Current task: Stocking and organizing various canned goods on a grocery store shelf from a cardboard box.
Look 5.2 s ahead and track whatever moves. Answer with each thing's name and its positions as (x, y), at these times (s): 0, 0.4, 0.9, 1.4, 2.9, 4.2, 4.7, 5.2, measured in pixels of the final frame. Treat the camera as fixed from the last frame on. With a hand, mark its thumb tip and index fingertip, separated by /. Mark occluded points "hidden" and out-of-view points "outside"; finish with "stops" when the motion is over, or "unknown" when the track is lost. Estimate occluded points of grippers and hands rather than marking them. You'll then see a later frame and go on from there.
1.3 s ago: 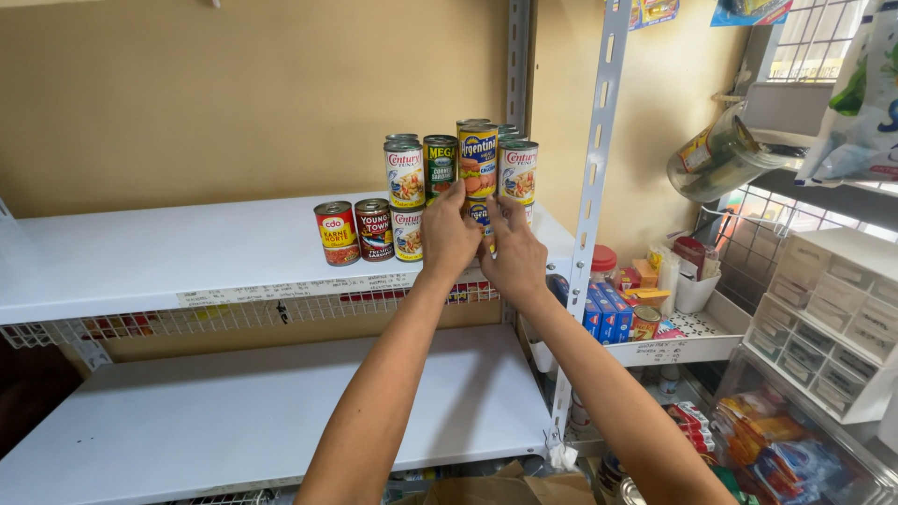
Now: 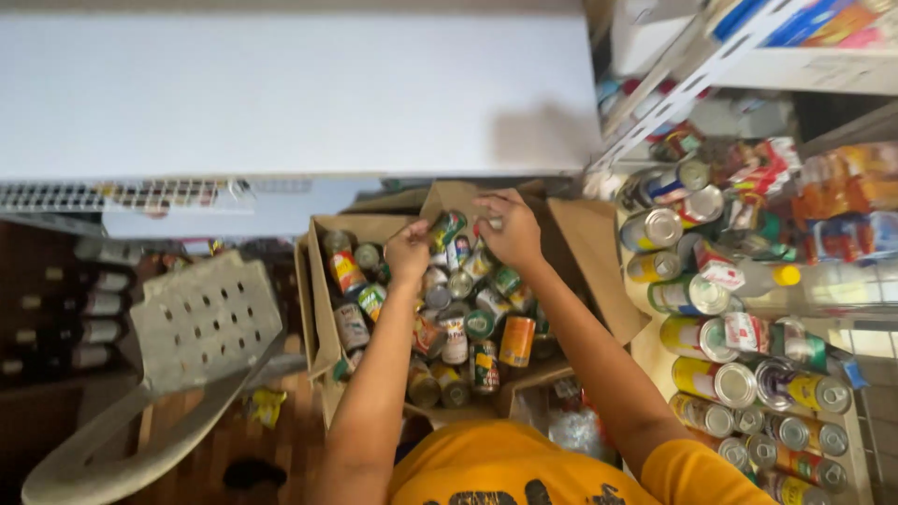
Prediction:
red and yellow Lucky 7 can: hidden (400, 239) (400, 243) (402, 248) (468, 229) outside outside outside
left hand: (425, 233)/(427, 220) (401, 262)/(399, 255) (408, 261)/(414, 259) (404, 256)/(410, 253) (473, 246)/(476, 243) outside outside outside
right hand: (478, 221)/(475, 202) (433, 251)/(428, 232) (424, 248)/(401, 225) (420, 243)/(409, 225) (479, 253)/(477, 237) outside outside outside

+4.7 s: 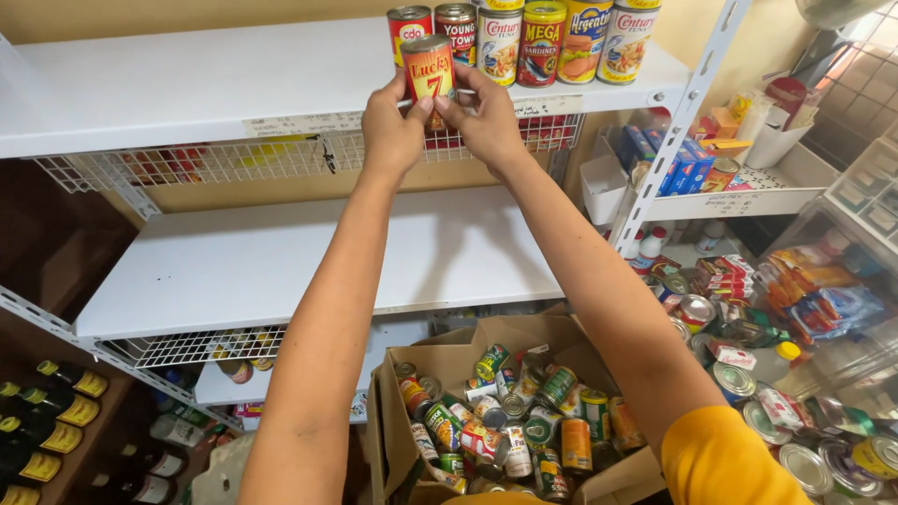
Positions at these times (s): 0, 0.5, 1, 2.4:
red and yellow Lucky 7 can: (429, 77) (420, 67) (419, 54) (422, 70)
left hand: (432, 103)/(422, 72) (417, 90)/(403, 55) (410, 73)/(403, 49) (412, 89)/(404, 74)
right hand: (437, 102)/(442, 67) (427, 94)/(433, 55) (422, 73)/(439, 60) (426, 94)/(446, 91)

